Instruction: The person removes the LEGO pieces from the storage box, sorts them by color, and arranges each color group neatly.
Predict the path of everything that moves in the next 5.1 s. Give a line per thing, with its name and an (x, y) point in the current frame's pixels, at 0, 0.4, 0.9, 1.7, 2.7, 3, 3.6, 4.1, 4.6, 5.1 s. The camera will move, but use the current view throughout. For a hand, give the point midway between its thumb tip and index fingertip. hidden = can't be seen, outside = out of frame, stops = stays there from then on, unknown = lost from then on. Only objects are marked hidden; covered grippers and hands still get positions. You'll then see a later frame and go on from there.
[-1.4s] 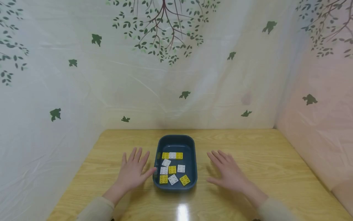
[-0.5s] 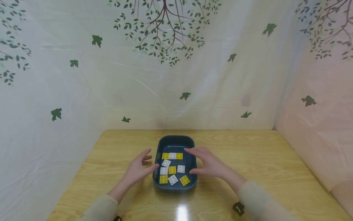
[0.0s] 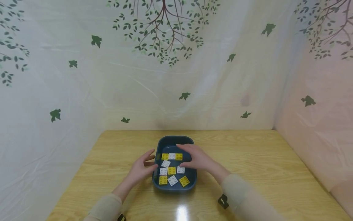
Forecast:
yellow square LEGO brick: (165, 157) (165, 157) (165, 157) (165, 157) (165, 157) (165, 156) (165, 157) (166, 157) (164, 155) (171, 151)
right hand: (179, 155) (174, 152) (170, 150) (167, 152) (166, 154) (166, 155) (165, 157) (165, 156) (165, 154) (172, 151)

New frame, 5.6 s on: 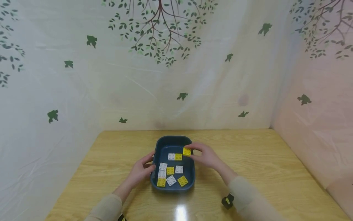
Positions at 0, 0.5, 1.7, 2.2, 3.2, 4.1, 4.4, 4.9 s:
yellow square LEGO brick: (187, 152) (200, 156) (201, 161) stops
right hand: (188, 152) (200, 155) (202, 160) (202, 161) (202, 160) (194, 150) (186, 153) (175, 161)

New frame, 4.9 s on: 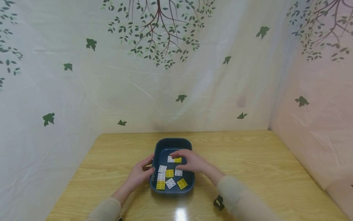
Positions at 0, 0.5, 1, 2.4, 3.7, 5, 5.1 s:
yellow square LEGO brick: (169, 173) (169, 173) (169, 173) (170, 174) (169, 174) (180, 164) (182, 163)
right hand: (174, 162) (168, 167) (168, 172) (170, 175) (168, 174) (180, 164) (182, 164)

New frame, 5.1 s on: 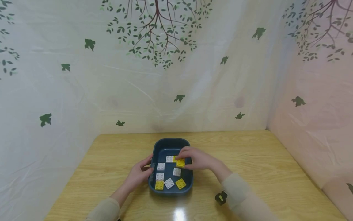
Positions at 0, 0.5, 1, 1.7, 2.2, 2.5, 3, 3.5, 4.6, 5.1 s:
yellow square LEGO brick: (180, 163) (191, 165) (201, 165) (206, 163) stops
right hand: (181, 164) (191, 164) (200, 164) (206, 163) (206, 162) (206, 162) (206, 162) (205, 159) (172, 155) (168, 155)

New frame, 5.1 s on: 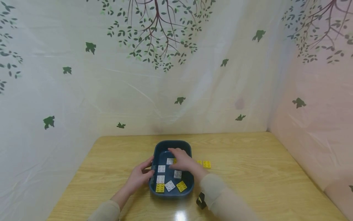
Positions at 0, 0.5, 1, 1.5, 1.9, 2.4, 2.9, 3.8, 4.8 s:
yellow square LEGO brick: (175, 161) (173, 162) (171, 162) (171, 162) (171, 162) (171, 163) (171, 162) (169, 157) (196, 160)
right hand: (169, 158) (170, 160) (170, 160) (170, 161) (169, 162) (170, 164) (170, 162) (168, 157) (195, 159)

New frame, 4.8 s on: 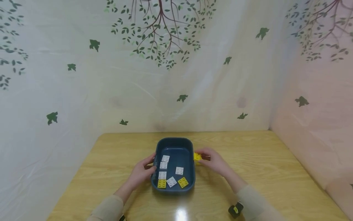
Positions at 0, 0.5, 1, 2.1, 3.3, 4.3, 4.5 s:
yellow square LEGO brick: (197, 157) (209, 159) (216, 160) stops
right hand: (197, 156) (209, 158) (215, 159) (217, 161) (212, 154) (172, 172) (167, 175)

